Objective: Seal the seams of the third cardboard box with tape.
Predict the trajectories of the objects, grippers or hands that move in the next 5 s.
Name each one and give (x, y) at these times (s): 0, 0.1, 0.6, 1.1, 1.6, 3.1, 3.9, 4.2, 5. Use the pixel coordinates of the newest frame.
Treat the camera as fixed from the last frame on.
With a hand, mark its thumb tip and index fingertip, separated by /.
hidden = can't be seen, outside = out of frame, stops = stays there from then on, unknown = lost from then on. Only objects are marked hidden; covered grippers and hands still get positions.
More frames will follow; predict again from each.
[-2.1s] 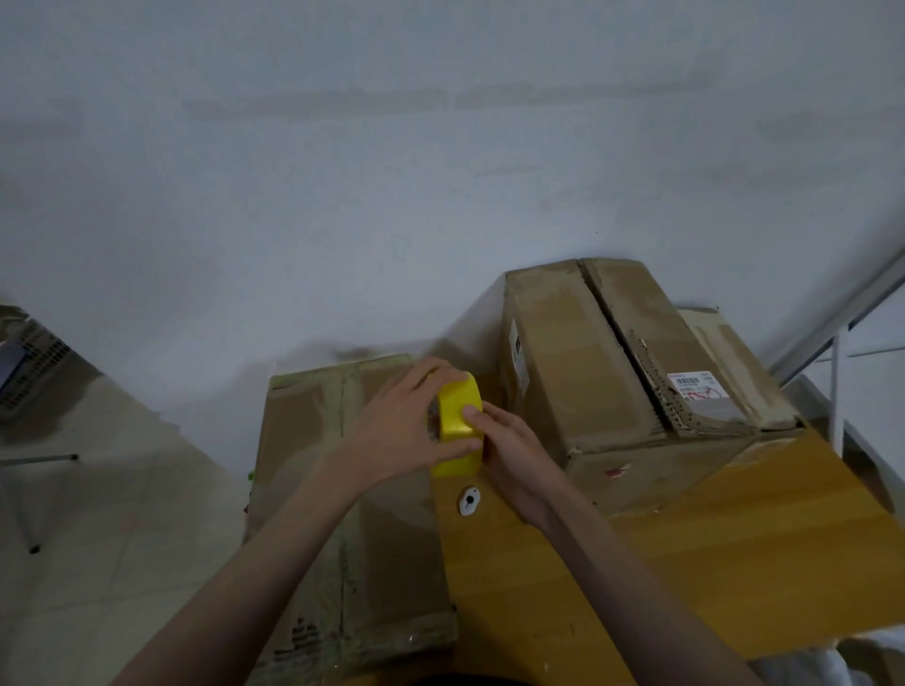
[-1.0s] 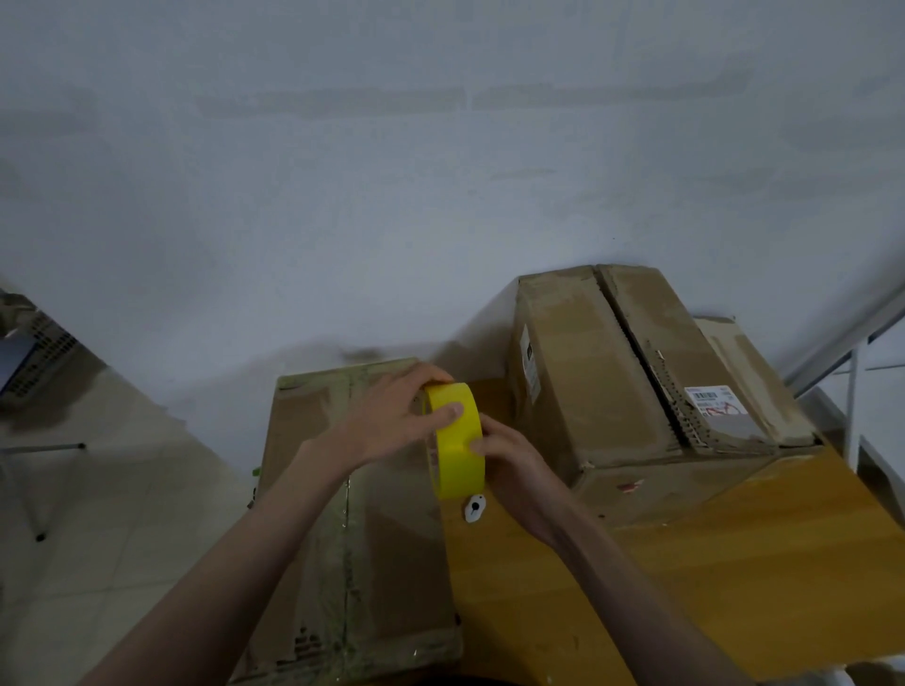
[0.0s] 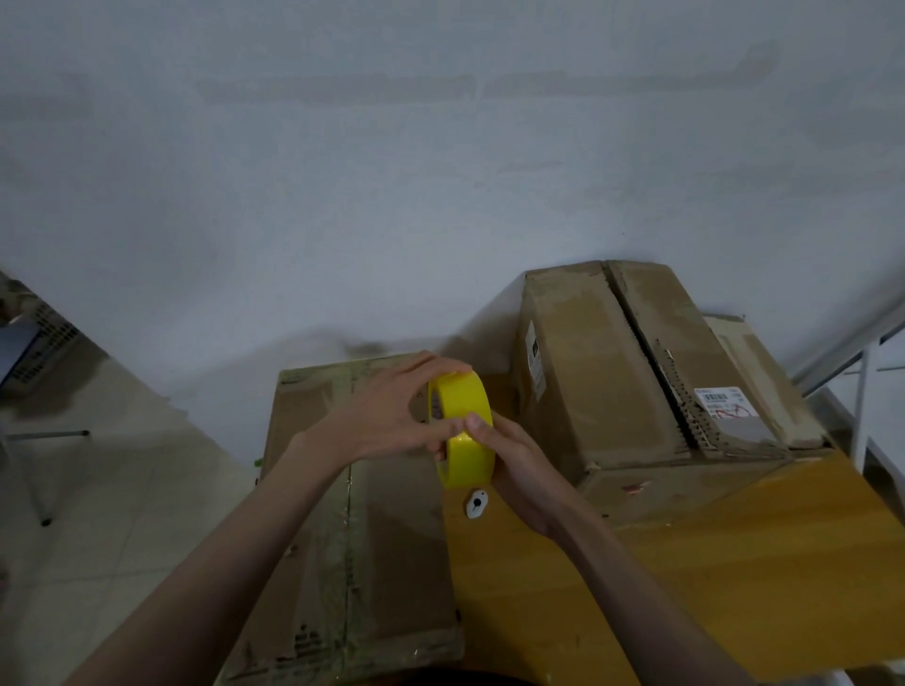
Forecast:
yellow tape roll: (462, 430) (461, 429) (449, 440) (454, 436) (464, 418) (475, 442) (471, 448) (470, 461) (466, 474)
left hand: (465, 411)/(472, 366) (461, 402)/(469, 367) (442, 383)/(445, 374) (448, 385)/(455, 375) (465, 390)/(453, 379) (471, 403)/(471, 369) (473, 412)/(460, 395) (470, 422)/(442, 418) (470, 426)/(449, 417)
right hand: (466, 408)/(438, 409) (463, 417)/(439, 407) (458, 459)/(434, 438) (457, 454)/(438, 430) (443, 451)/(446, 436) (483, 400)/(477, 372) (474, 407)/(463, 377) (472, 420)/(459, 393) (469, 424)/(449, 402)

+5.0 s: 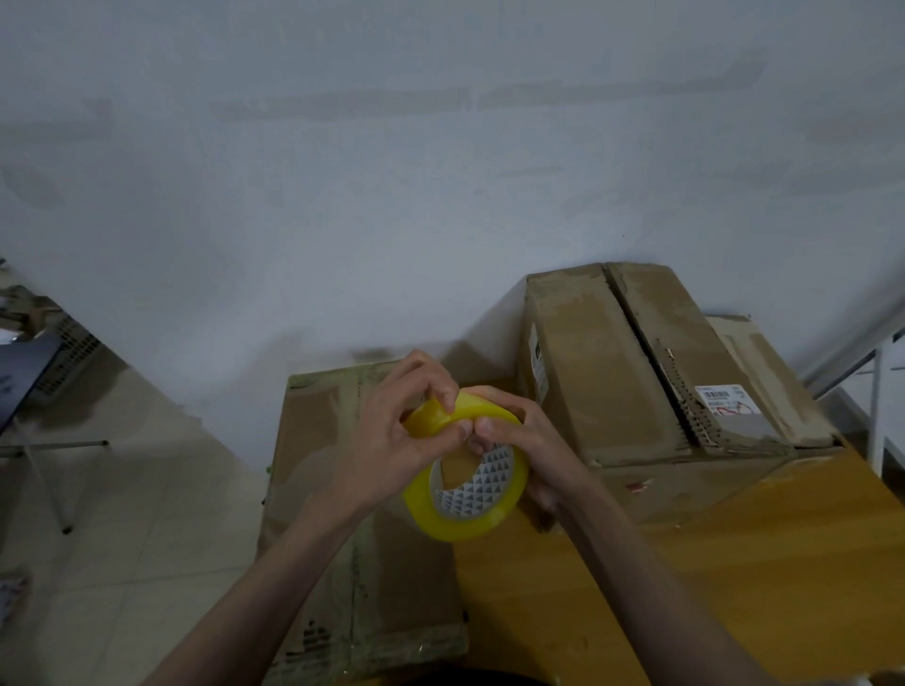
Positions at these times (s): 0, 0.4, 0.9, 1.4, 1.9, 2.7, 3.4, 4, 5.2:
yellow tape roll: (465, 468) (472, 492) (482, 541) (511, 605) (499, 538) (501, 514) (517, 548) (532, 574) (526, 591)
left hand: (468, 422)/(447, 413) (448, 429)/(463, 418) (458, 487)/(459, 479) (470, 575)/(469, 561) (483, 488)/(478, 487) (476, 478)/(466, 462) (513, 517)/(510, 483) (476, 469)/(468, 459) (369, 364)/(373, 362)
right hand: (467, 420)/(450, 400) (471, 438)/(448, 420) (469, 483)/(439, 479) (487, 539)/(453, 549) (512, 493)/(493, 474) (505, 497)/(499, 454) (522, 550)/(529, 525) (513, 620)/(512, 599) (380, 357)/(380, 361)

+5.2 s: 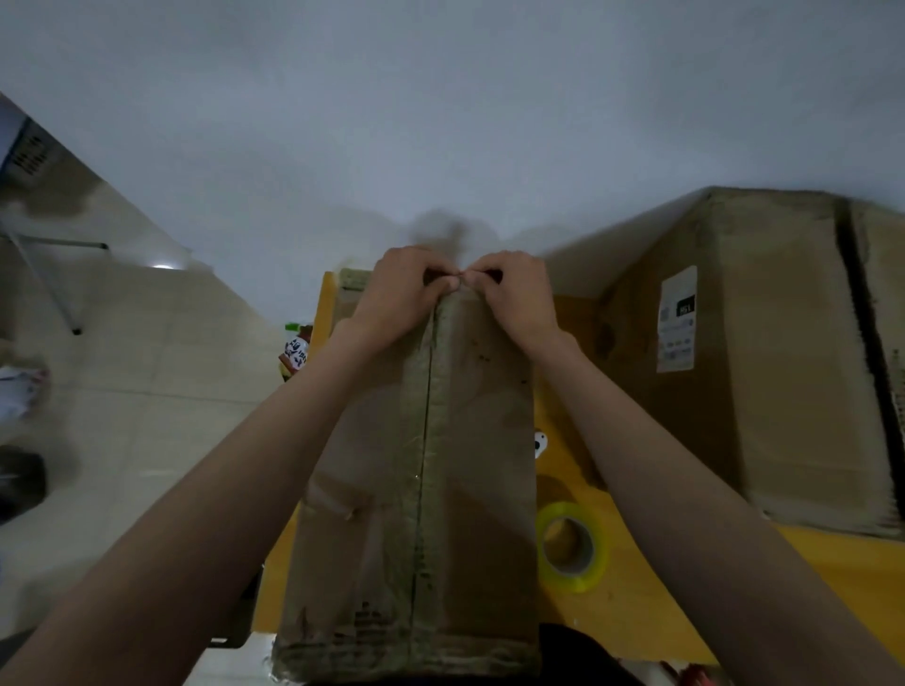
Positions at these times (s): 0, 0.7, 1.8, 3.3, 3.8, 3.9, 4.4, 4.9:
yellow tape roll: (568, 546) (568, 546) (568, 546) (568, 546) (568, 546) (568, 546) (566, 546) (570, 569)
left hand: (454, 279)/(457, 275) (457, 276)/(456, 271) (360, 260)/(368, 257) (521, 448)/(510, 406) outside/(582, 641) outside/(598, 676) outside/(547, 655) outside/(543, 654)
right hand: (470, 271)/(466, 275) (517, 301)/(537, 263) (451, 265)/(440, 260) (612, 465)/(614, 408) (648, 634)/(643, 587) (644, 645)/(639, 599) (582, 609)/(574, 572) (587, 631)/(575, 592)

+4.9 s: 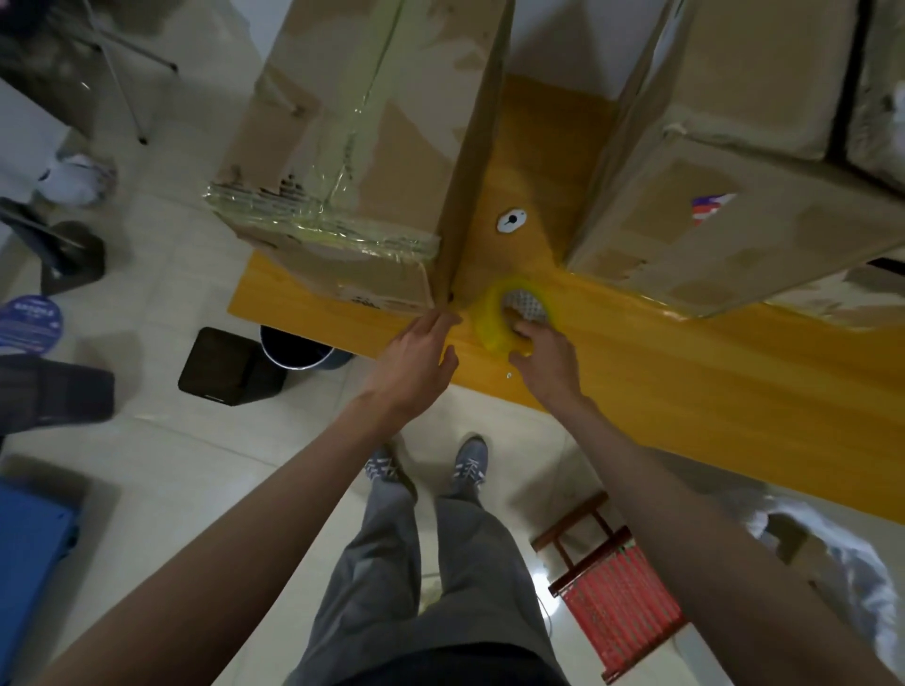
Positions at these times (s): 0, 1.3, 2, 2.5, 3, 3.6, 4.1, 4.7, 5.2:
yellow tape roll: (515, 314) (368, 315) (326, 216) (330, 199) (338, 204) (383, 217) (365, 207) (393, 221) (440, 221)
left hand: (450, 343)/(457, 317) (273, 246)/(273, 257) (202, 177)/(185, 203) (211, 176)/(183, 212) (232, 240)/(229, 173) (265, 263)/(241, 181) (341, 278)/(315, 187) (342, 285)/(321, 194) (357, 300)/(328, 189)
right hand: (512, 351)/(511, 320) (338, 358)/(367, 292) (276, 223)/(286, 162) (319, 205)/(300, 109) (338, 223)/(344, 162) (390, 240)/(386, 163) (366, 233)/(364, 142) (413, 244)/(423, 195) (464, 233)/(469, 177)

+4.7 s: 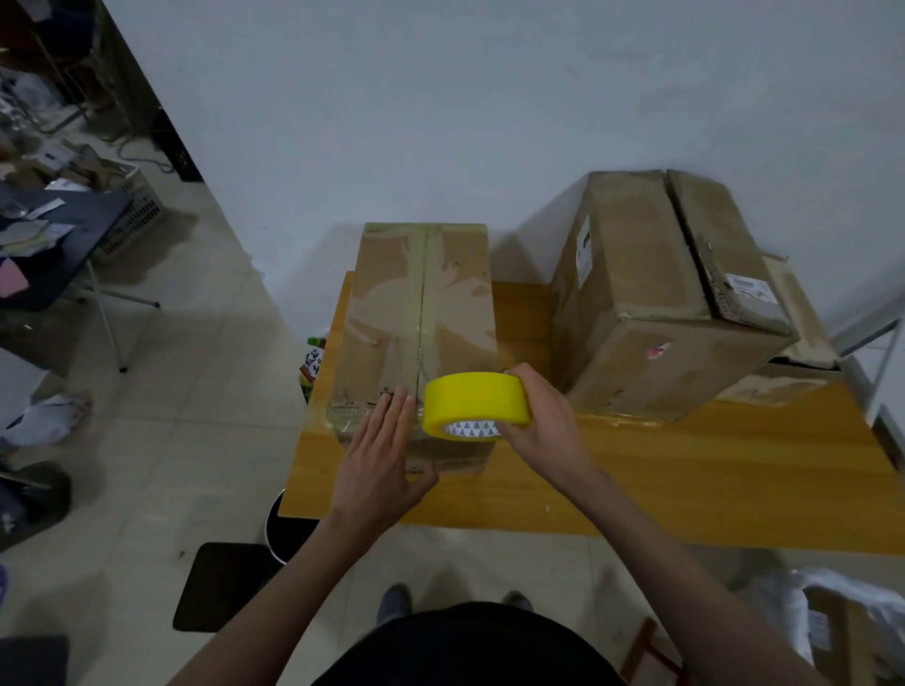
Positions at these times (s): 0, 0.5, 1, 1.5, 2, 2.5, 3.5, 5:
yellow tape roll: (475, 406) (508, 400) (517, 406) (574, 419) (536, 431) (539, 430) stops
small white oval cutter: (512, 380) (512, 380) (512, 380) (512, 380) (512, 380) (512, 380) (511, 393) (542, 451)
left hand: (435, 460)/(406, 397) (452, 469)/(416, 393) (477, 475)/(451, 394) (479, 482)/(466, 399) (489, 482)/(479, 399) (515, 472)/(491, 397) (502, 450)/(482, 393) (556, 441)/(534, 405)
right hand: (495, 419)/(500, 386) (527, 404)/(526, 370) (535, 416)/(542, 383) (596, 421)/(590, 398) (556, 438)/(559, 420) (564, 387)/(546, 380) (515, 394)/(512, 390) (534, 447)/(542, 447)

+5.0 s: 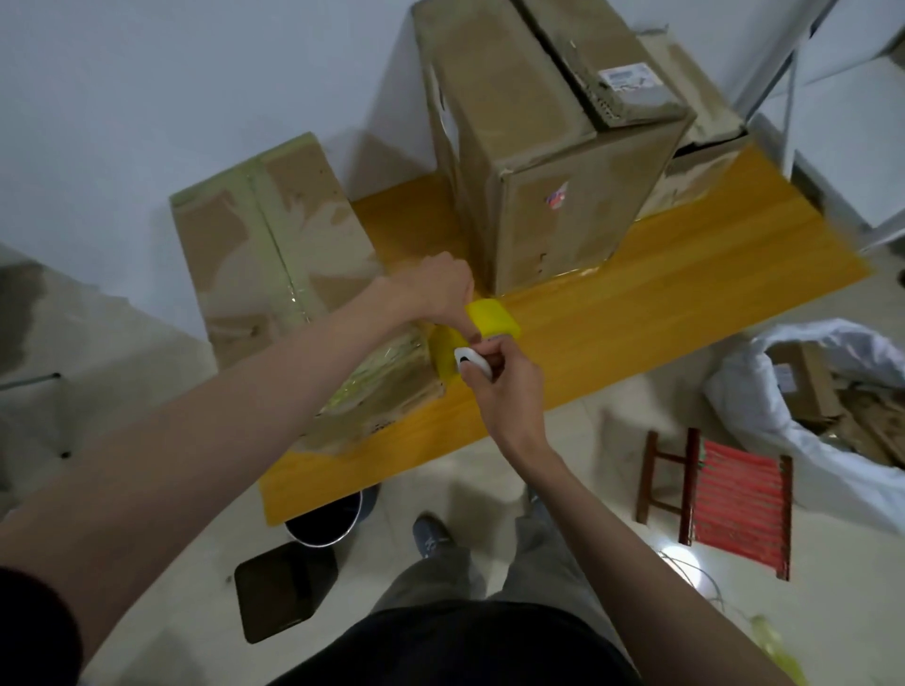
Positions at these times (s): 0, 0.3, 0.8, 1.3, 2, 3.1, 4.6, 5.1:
yellow tape roll: (475, 332) (476, 329) (475, 338) (475, 333) (467, 334) (502, 302) (514, 322) (549, 330)
small white oval cutter: (472, 362) (454, 353) (499, 382) (535, 367) (536, 366) (536, 366) (536, 366) hidden
left hand: (486, 343)/(453, 315) (465, 325)/(449, 313) (490, 340)/(452, 312) (487, 331)/(454, 307) (443, 298)/(441, 295) (510, 298)/(460, 280) (491, 281)/(490, 270) (514, 276)/(515, 268)
right hand: (464, 361)/(473, 357) (447, 351)/(453, 351) (492, 385)/(491, 378) (546, 365)/(542, 356) (493, 334)/(479, 296) (515, 334)/(534, 288) (506, 299)/(513, 275) (554, 315)/(557, 300)

